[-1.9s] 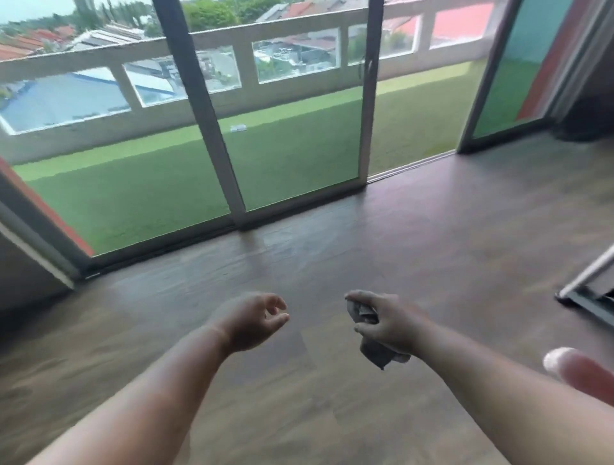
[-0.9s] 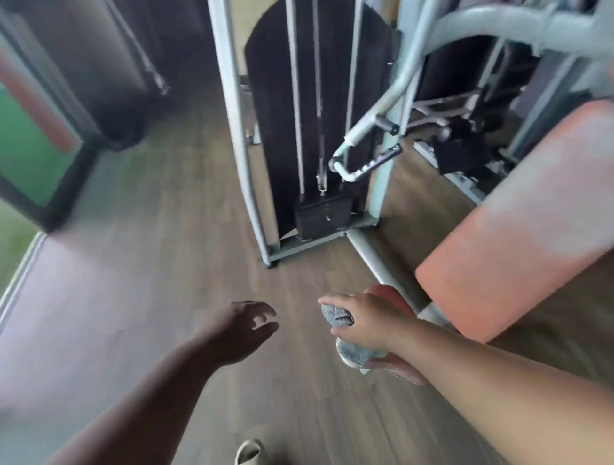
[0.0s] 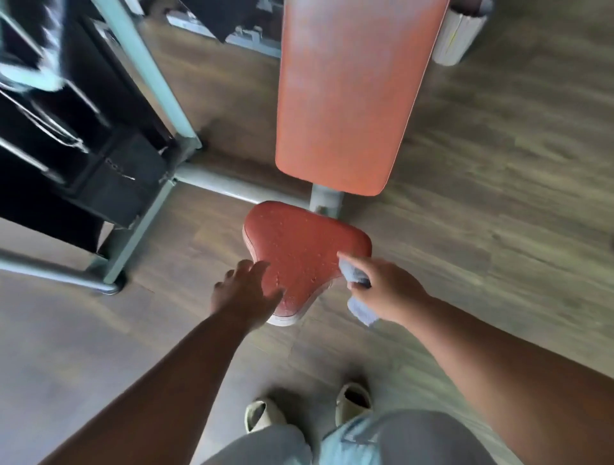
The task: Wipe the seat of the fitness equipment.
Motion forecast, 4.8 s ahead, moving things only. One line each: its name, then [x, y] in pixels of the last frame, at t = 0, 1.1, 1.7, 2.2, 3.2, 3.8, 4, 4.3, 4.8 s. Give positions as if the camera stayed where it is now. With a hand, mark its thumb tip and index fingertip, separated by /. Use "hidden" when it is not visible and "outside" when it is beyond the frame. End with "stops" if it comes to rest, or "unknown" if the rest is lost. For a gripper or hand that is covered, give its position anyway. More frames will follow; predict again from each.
grey cleaning cloth: [359, 290] [340, 247] [330, 230] [329, 231] [319, 228] [285, 222] [302, 226] [267, 227] [265, 225]
left hand: [284, 286]/[269, 259] [292, 274]/[274, 250] stops
right hand: [352, 279]/[341, 245] [340, 254]/[337, 236] [324, 219]/[323, 207] [324, 232]/[321, 214] [314, 231]/[309, 213] [288, 231]/[278, 213] [304, 227]/[295, 211] [271, 237]/[259, 220] [271, 232]/[257, 220]

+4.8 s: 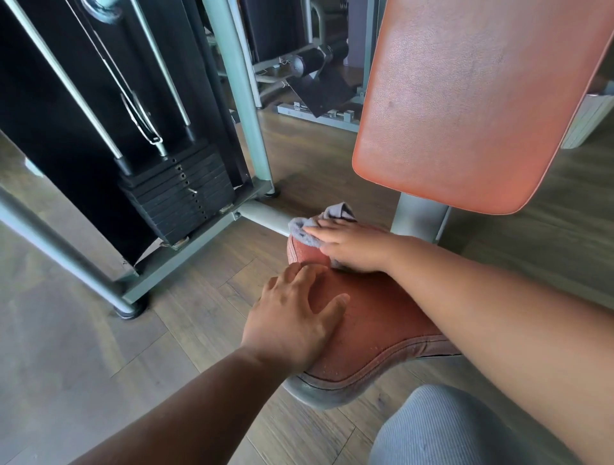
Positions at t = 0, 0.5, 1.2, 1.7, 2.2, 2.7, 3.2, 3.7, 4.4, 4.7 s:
grey cleaning cloth: [320, 228] [358, 251] [342, 243] [333, 237] [326, 312] [327, 270] [353, 269] [367, 281] [377, 300] [382, 298]
left hand: [348, 292]/[329, 266] [344, 260]/[323, 228] [371, 256]/[374, 234] [347, 232]/[333, 211] [349, 328]/[333, 271] [341, 285]/[357, 258] [377, 287]/[387, 254] [414, 307]/[408, 258] [404, 374]/[419, 298] [421, 353]/[428, 282]
right hand: [327, 245]/[310, 227] [391, 247]/[388, 237] [403, 245]/[394, 232] [404, 247]/[394, 243] [403, 244]/[393, 231] [402, 246]/[394, 229] [403, 244]/[395, 229] [403, 244]/[395, 230] [409, 246]/[398, 231] [409, 245]/[397, 235]

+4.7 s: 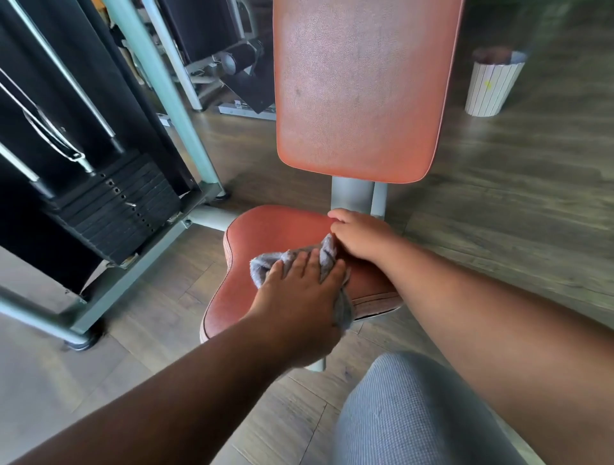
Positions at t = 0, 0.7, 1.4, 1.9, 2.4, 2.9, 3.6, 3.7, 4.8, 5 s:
grey cleaning cloth: [305, 274] [311, 297] [382, 273] [324, 310] [328, 302] [411, 266] [365, 281] [375, 269] [333, 249] [300, 285]
left hand: [346, 317]/[346, 252] [281, 258]/[277, 245] [285, 258]/[284, 246] [287, 265]/[288, 251] [289, 262]/[286, 251] [291, 261]/[288, 255] [284, 257]/[283, 244] [287, 257]/[286, 251] [288, 302]/[266, 251] [284, 305]/[269, 264]
right hand: [336, 222]/[327, 215] [316, 292]/[312, 264] [395, 264]/[384, 244] [337, 305]/[335, 277] [325, 300]/[318, 276] [407, 237]/[396, 232] [367, 255]/[354, 240] [363, 230]/[357, 225] [319, 224]/[320, 211] [285, 259]/[273, 230]

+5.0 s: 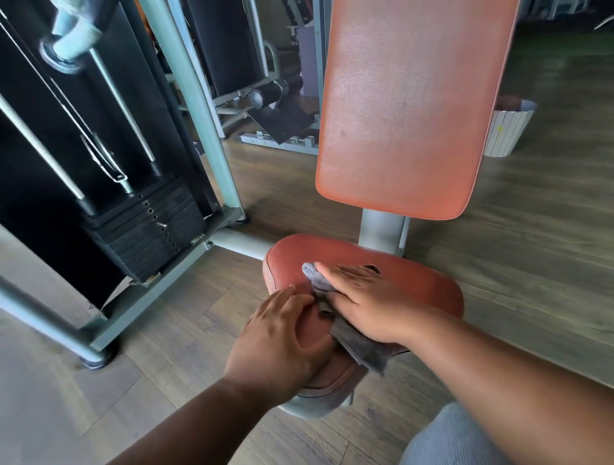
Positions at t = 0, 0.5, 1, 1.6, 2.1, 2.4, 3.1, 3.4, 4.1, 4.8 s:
grey cleaning cloth: [343, 314] [303, 272] [306, 285] [314, 272] [287, 268] [289, 346] [330, 362] [366, 309] [368, 327] [363, 274]
left hand: [341, 334]/[319, 292] [338, 336]/[318, 296] [334, 338]/[311, 305] [341, 262]/[310, 236] [304, 264]/[272, 264] [309, 342]/[277, 299] [351, 414]/[335, 335] [397, 344]/[384, 282] [342, 311]/[332, 280] [324, 305]/[315, 279]
right hand: [330, 288]/[318, 259] [297, 261]/[279, 249] [292, 272]/[272, 261] [358, 267]/[354, 246] [357, 268]/[350, 251] [359, 268]/[351, 250] [362, 266]/[354, 249] [368, 263]/[356, 255] [371, 318]/[358, 293] [353, 259]/[347, 244]

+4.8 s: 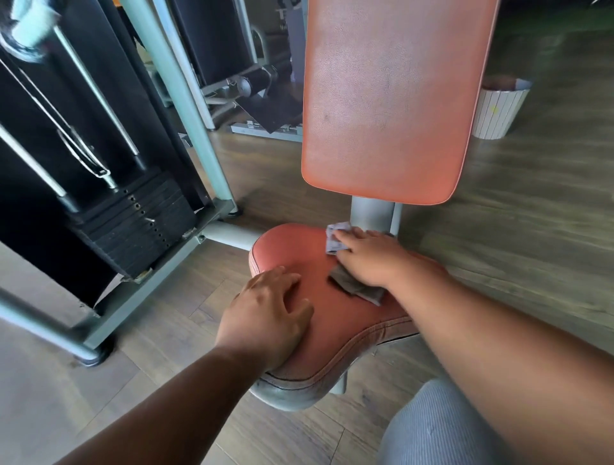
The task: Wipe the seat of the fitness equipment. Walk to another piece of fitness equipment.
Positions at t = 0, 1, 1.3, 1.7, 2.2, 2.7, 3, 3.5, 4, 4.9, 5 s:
grey cleaning cloth: [351, 263] [362, 284] [301, 322] [248, 370] hidden hidden hidden hidden outside outside outside
left hand: [308, 296]/[300, 270] [302, 302]/[297, 293] [270, 319]/[265, 291] [172, 383]/[181, 364] unknown
right hand: [340, 248]/[334, 233] [354, 276]/[353, 261] [289, 318]/[286, 290] [260, 355]/[241, 347] unknown

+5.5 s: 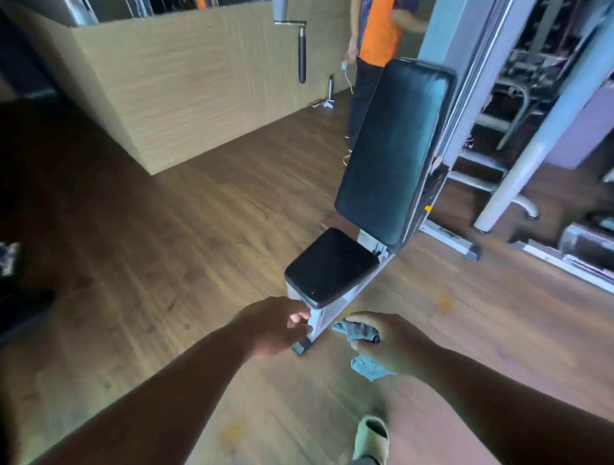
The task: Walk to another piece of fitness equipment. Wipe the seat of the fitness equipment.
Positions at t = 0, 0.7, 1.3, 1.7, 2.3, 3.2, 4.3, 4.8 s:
grey cleaning cloth: [363, 347] [367, 281] [357, 260] [336, 244] [334, 242] [352, 261] [358, 266] [361, 263]
left hand: [311, 322]/[311, 312] [322, 274]/[319, 271] [313, 255]/[309, 251] [311, 254]/[307, 255] stops
right hand: [355, 340]/[347, 317] [360, 277]/[357, 267] [353, 260]/[349, 250] [329, 240]/[323, 229] [330, 238]/[323, 230] [348, 253]/[339, 245] [358, 271]/[353, 262] [365, 267]/[360, 258]

